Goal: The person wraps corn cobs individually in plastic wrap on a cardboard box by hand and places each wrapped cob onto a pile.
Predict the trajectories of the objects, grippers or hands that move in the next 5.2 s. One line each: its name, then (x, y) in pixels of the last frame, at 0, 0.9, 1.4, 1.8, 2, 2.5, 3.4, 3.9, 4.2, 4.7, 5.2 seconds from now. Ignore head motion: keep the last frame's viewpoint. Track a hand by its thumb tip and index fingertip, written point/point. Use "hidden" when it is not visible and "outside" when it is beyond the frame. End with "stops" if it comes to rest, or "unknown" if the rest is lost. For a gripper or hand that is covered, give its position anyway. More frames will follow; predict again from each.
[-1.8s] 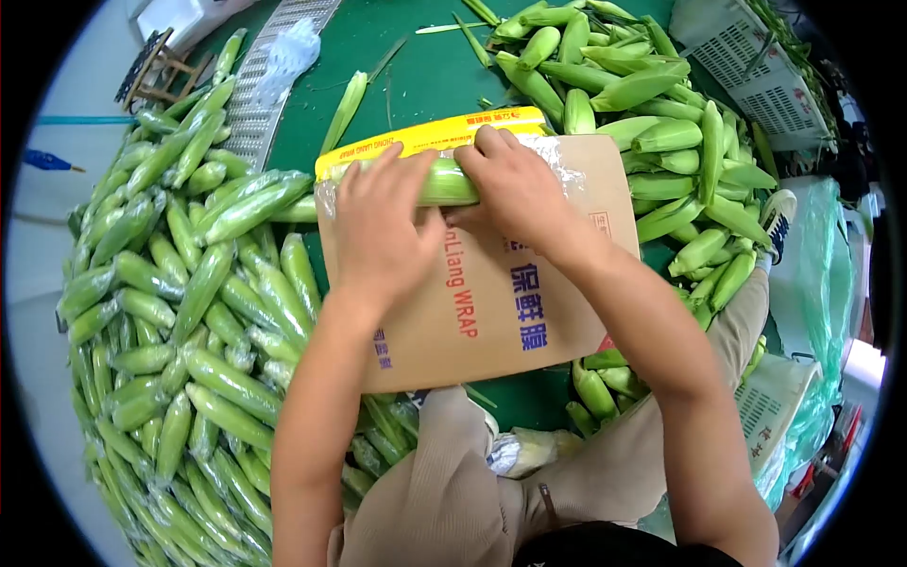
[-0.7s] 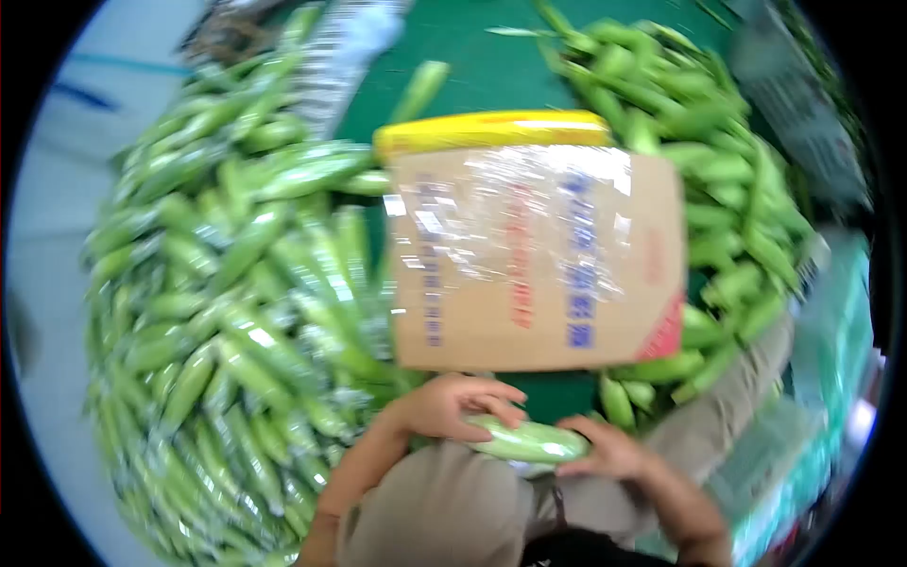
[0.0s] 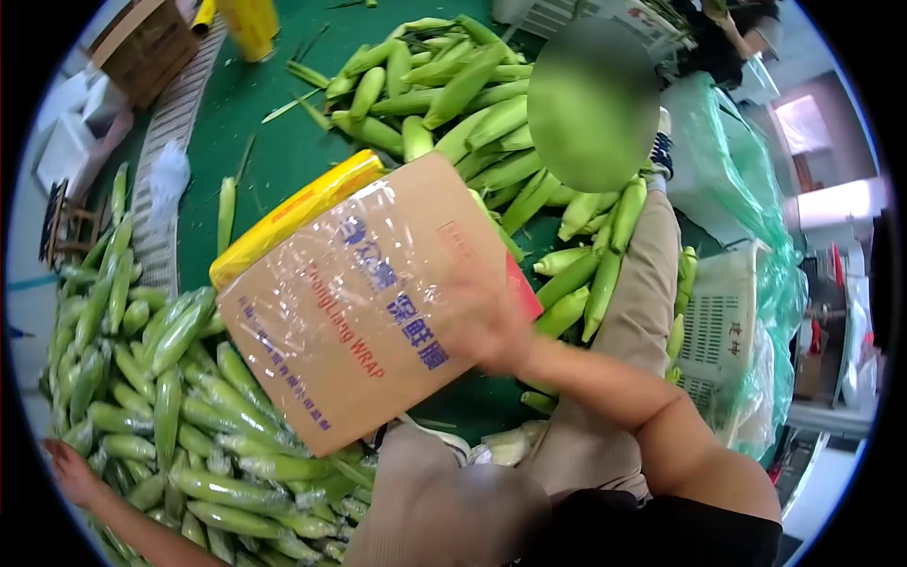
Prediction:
green corn cob: hidden (311, 300) (338, 284) (326, 293) (295, 301) (354, 366) (341, 328) (449, 426) (455, 452) (415, 433) hidden
left hand: (60, 436)/(56, 423) (355, 383)/(314, 356) (339, 319)/(320, 271) (341, 328)/(319, 273) (308, 345)/(256, 310) (317, 389)/(300, 368) (336, 344)/(320, 295) (437, 465)/(443, 428) (449, 481)/(468, 437) (436, 465)/(403, 419) (87, 433)/(82, 414)
right hand: (441, 333)/(447, 286) (370, 300)/(321, 259) (437, 310)/(409, 294) (365, 286)/(353, 250) (342, 302)/(318, 255) (393, 378)/(377, 340) (328, 310)/(324, 282) (330, 331)/(293, 294) (472, 463)/(427, 430) (421, 358)/(437, 380) (329, 463)/(289, 397)

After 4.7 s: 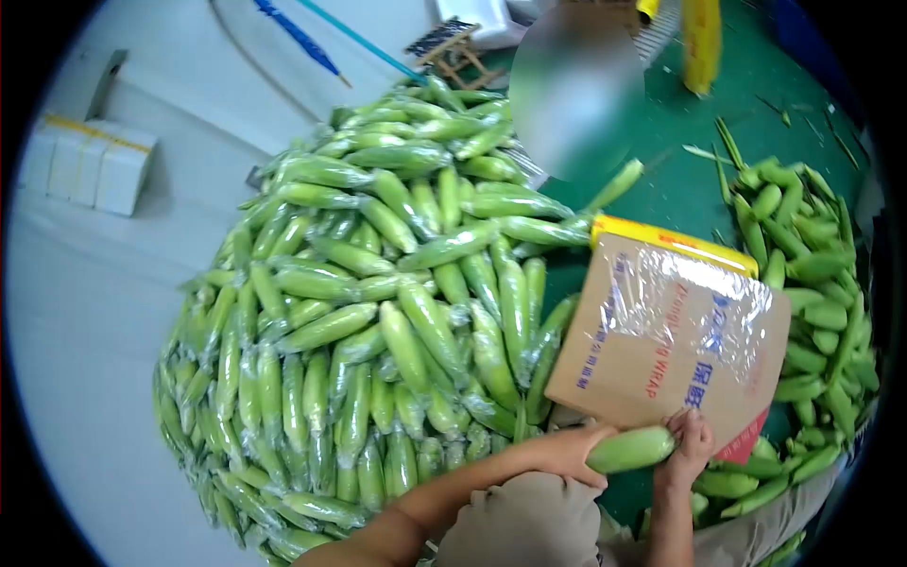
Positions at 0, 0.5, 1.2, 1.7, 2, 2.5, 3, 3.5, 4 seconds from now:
green corn cob: (624, 451) (331, 178) hidden hidden hidden hidden hidden hidden hidden
green corn cob: hidden hidden (805, 415) (684, 296) (708, 299) (707, 304) (683, 286) (679, 350) (686, 322)
left hand: (600, 482)/(620, 435) (400, 181)/(402, 168) (627, 375)/(634, 338) (633, 364)/(633, 314) (680, 317)/(699, 282) (680, 323)/(701, 288) (590, 298)/(592, 289) (674, 340)/(681, 302) (668, 331)/(686, 294)
right hand: (692, 412)/(679, 435) (620, 409)/(653, 350) (794, 395)/(790, 395) (704, 329)/(715, 282) (739, 363)/(769, 300) (743, 331)/(754, 317) (701, 328)/(712, 282) (675, 371)/(710, 319) (702, 307)/(704, 286)

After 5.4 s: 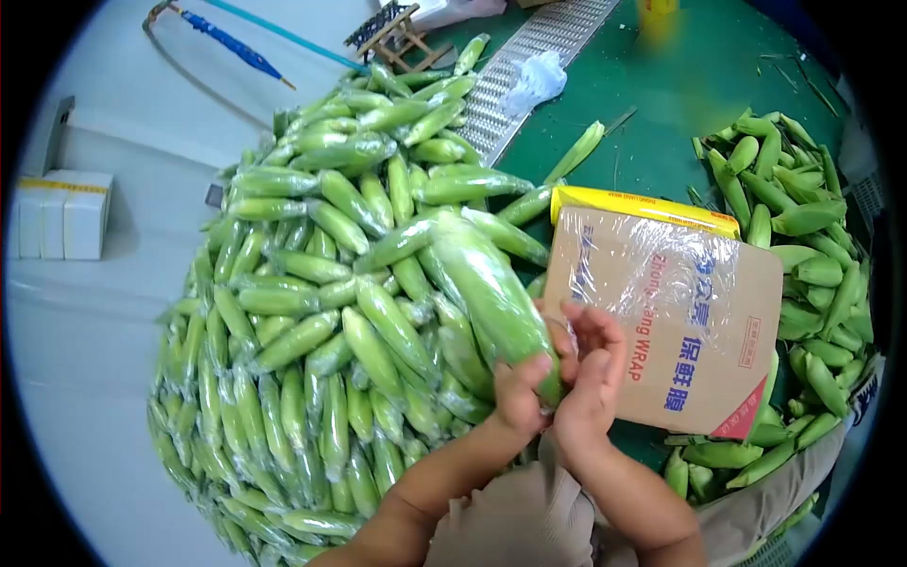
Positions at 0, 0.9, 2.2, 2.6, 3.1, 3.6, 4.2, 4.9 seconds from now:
green corn cob: hidden (818, 369) (660, 265) (650, 304) (650, 249) (670, 333) (629, 481) (331, 209)
yellow roll of plastic wrap: (648, 210) (648, 210) (648, 210) (654, 210) (678, 214) (665, 211) (648, 206) (648, 206)
left hand: (522, 360)/(535, 310) (604, 357)/(610, 314) (628, 306)/(633, 254) (557, 301)/(563, 289) (640, 188)/(624, 154) (640, 342)/(664, 307) (585, 494)/(621, 475) (351, 210)/(357, 186)
right hand: (600, 349)/(585, 310) (776, 402)/(805, 383) (674, 297)/(692, 252) (684, 350)/(689, 294) (665, 302)/(688, 239) (673, 290)/(672, 257) (636, 477)/(643, 428) (549, 419)/(602, 339)

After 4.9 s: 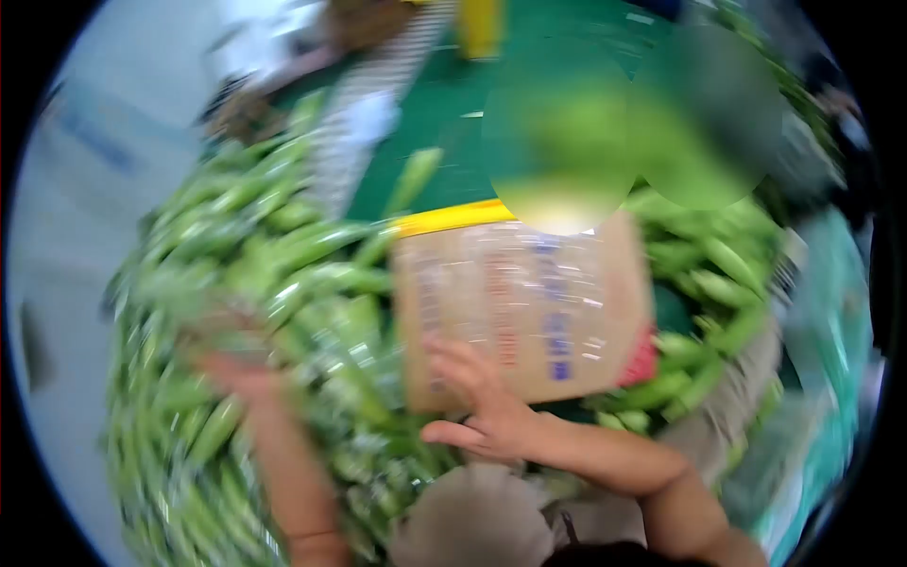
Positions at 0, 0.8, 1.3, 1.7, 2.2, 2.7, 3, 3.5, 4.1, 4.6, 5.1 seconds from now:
green corn cob: hidden (745, 323) (564, 269) (514, 277) (525, 282) (489, 279) (515, 314) (489, 267) (533, 344) (544, 444) (432, 418)
yellow roll of plastic wrap: (475, 214) (475, 214) (475, 214) (475, 214) (475, 214) (475, 214) (494, 209) (487, 209) stops
left hand: (212, 302)/(214, 277) (493, 352)/(488, 318) (497, 356)/(498, 329) (500, 302)/(506, 259) (503, 306)/(509, 266) (442, 349)/(431, 328) (409, 340)/(414, 331) (477, 213)/(461, 185) (497, 356)/(513, 318) (504, 475)/(527, 436) (385, 409)/(388, 366)
right hand: (422, 430)/(432, 350) (735, 329)/(754, 314) (607, 323)/(606, 286) (560, 309)/(533, 278) (620, 315)/(616, 296) (527, 304)/(524, 259) (551, 338)/(545, 296) (503, 310)/(510, 249) (500, 297)/(491, 263) (497, 364)/(472, 321) (554, 395)/(534, 391)

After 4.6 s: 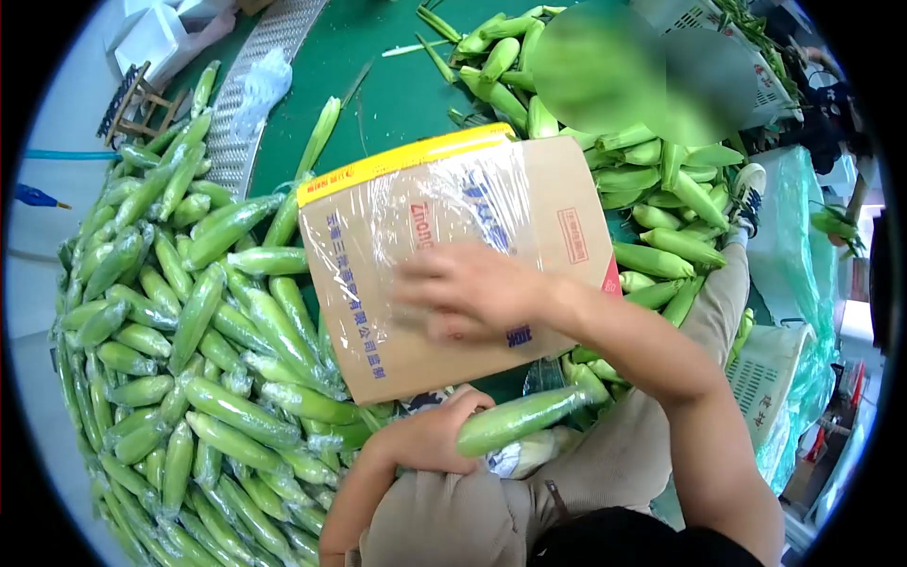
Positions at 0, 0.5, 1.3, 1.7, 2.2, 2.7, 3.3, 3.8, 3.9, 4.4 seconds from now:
green corn cob: (513, 421) (374, 424) hidden hidden hidden hidden hidden hidden hidden hidden
green corn cob: hidden hidden hidden (655, 214) (384, 251) (433, 235) (427, 234) (400, 245) (414, 236) (418, 233)
left hand: (474, 465)/(491, 413) (317, 425)/(311, 368) (418, 331)/(395, 291) (426, 331)/(395, 291) (422, 294)/(390, 246) (424, 269)/(416, 216) (423, 267)/(415, 214) (356, 310)/(341, 289) (336, 304)/(329, 290) (387, 209)/(358, 184)
right hand: (439, 342)/(399, 293) (514, 368)/(490, 365) (647, 268)/(664, 246) (666, 251)/(680, 227) (438, 262)/(411, 227) (575, 242)/(563, 240) (471, 281)/(481, 206) (461, 266)/(434, 211) (475, 267)/(449, 211) (431, 271)/(423, 191)

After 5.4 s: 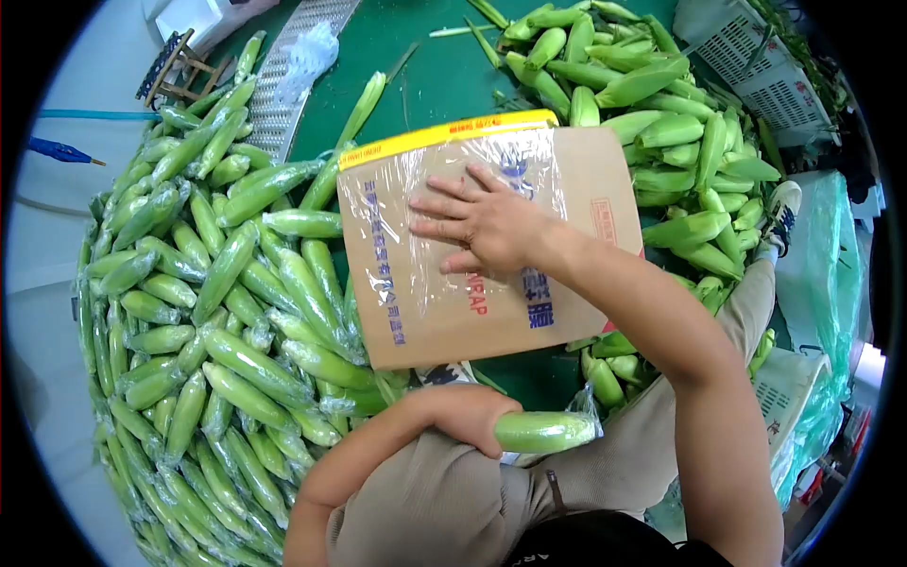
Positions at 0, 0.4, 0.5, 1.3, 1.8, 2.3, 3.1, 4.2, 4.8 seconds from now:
green corn cob: (530, 432) (478, 413) (414, 397) hidden hidden hidden hidden hidden hidden
green corn cob: hidden hidden hidden (713, 209) (470, 234) (473, 216) (460, 260) (503, 301) (460, 416)
left hand: (493, 448)/(509, 423) (444, 421)/(456, 374) (383, 406)/(372, 347) (426, 293)/(414, 253) (484, 255)/(464, 191) (487, 246)/(477, 188) (377, 293)/(369, 277) (481, 327)/(476, 296) (401, 409)/(405, 372)
right hand: (451, 271)/(421, 225) (513, 450)/(513, 404) (471, 419)/(466, 384) (700, 248)/(692, 211) (501, 254)/(482, 201) (585, 246)/(579, 235) (530, 283)/(506, 231) (448, 254)/(414, 215) (505, 431)/(504, 400)

